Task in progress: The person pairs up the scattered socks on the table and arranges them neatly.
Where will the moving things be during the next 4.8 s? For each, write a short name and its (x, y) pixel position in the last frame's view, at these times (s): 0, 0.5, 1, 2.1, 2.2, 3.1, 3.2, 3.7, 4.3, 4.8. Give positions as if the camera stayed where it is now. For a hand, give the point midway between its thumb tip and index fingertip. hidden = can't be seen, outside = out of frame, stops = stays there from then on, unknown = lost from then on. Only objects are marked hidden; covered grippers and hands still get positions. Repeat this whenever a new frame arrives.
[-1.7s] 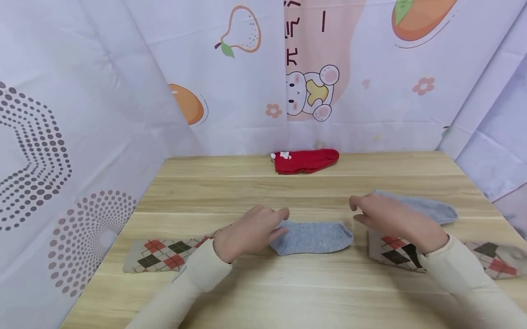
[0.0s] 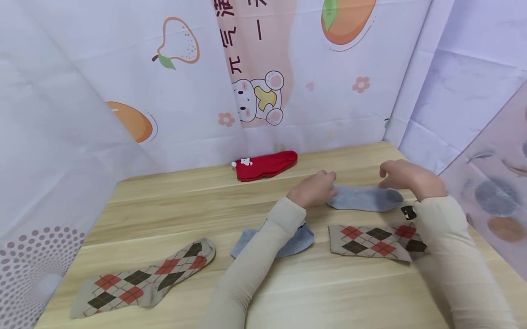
gray ankle sock: (365, 199) (364, 200) (359, 195) (332, 186) (330, 182) (310, 183) (308, 185) (292, 197) (278, 213) (273, 231)
left hand: (335, 188) (334, 191) (331, 189) (300, 185) (298, 182) (269, 188) (267, 191) (252, 205) (239, 219) (238, 234)

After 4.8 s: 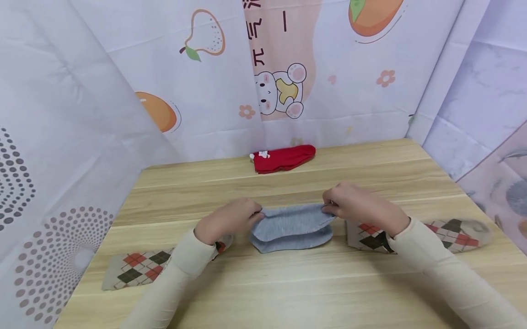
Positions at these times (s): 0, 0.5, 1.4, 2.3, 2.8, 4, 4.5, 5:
gray ankle sock: (291, 243) (291, 243) (291, 243) (280, 236) (282, 227) (281, 198) (281, 191) (282, 188)
gray ankle sock: (291, 221) (290, 230) (292, 231) (286, 224) (284, 214) (282, 188) (281, 180) (282, 177)
left hand: (256, 223) (256, 231) (270, 222) (273, 249) (275, 236) (277, 206) (276, 196) (276, 194)
right hand: (328, 213) (323, 224) (314, 228) (300, 241) (296, 228) (291, 198) (289, 191) (290, 189)

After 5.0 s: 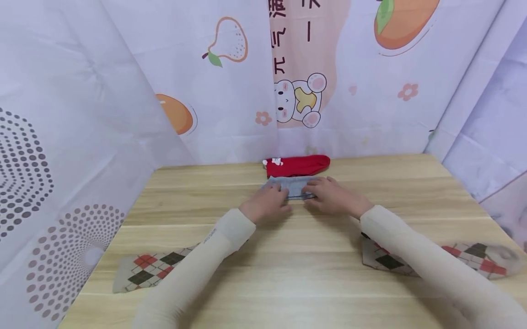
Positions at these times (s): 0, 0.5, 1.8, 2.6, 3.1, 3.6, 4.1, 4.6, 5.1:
beige argyle sock: (160, 267) (160, 267) (160, 267) (169, 273) (176, 262) (198, 254) (229, 246) (274, 231) (291, 221)
left hand: (288, 203) (277, 225) (128, 261) (129, 266) (131, 252) (147, 246) (173, 236) (218, 221) (238, 207)
right hand: (303, 200) (298, 214) (236, 234) (233, 235) (243, 226) (266, 224) (291, 221) (330, 220) (348, 211)

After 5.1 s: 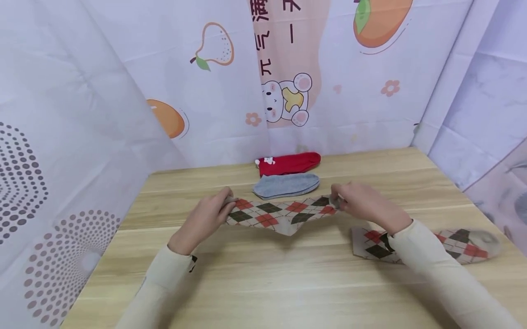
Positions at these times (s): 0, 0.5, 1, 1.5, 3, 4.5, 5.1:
beige argyle sock: (281, 215) (289, 204) (292, 209) (294, 214) (306, 204) stops
beige argyle sock: (445, 244) (445, 244) (445, 244) (445, 244) (445, 244) (437, 242) (429, 237)
left hand: (231, 206) (243, 196) (248, 201) (248, 210) (308, 216) (367, 238) (364, 239)
right hand: (337, 204) (345, 196) (343, 198) (346, 202) (381, 202) (489, 239) (487, 232)

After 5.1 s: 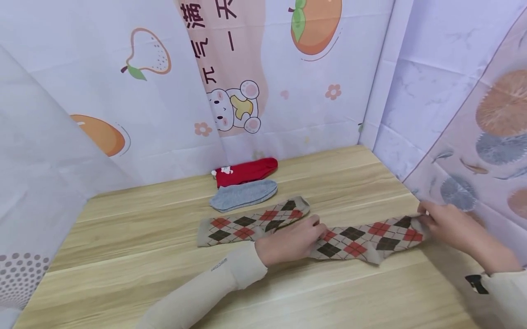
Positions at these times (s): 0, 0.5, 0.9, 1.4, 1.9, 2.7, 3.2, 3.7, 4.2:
beige argyle sock: (368, 240) (353, 237) (340, 238) (319, 236) (294, 236) (253, 223) (254, 223) (259, 225) (257, 226)
left hand: (320, 241) (302, 238) (288, 240) (268, 241) (243, 245) (203, 231) (202, 230) (208, 235) (225, 252)
right hand: (422, 219) (412, 217) (400, 215) (378, 212) (352, 211) (308, 199) (302, 201) (303, 204) (281, 226)

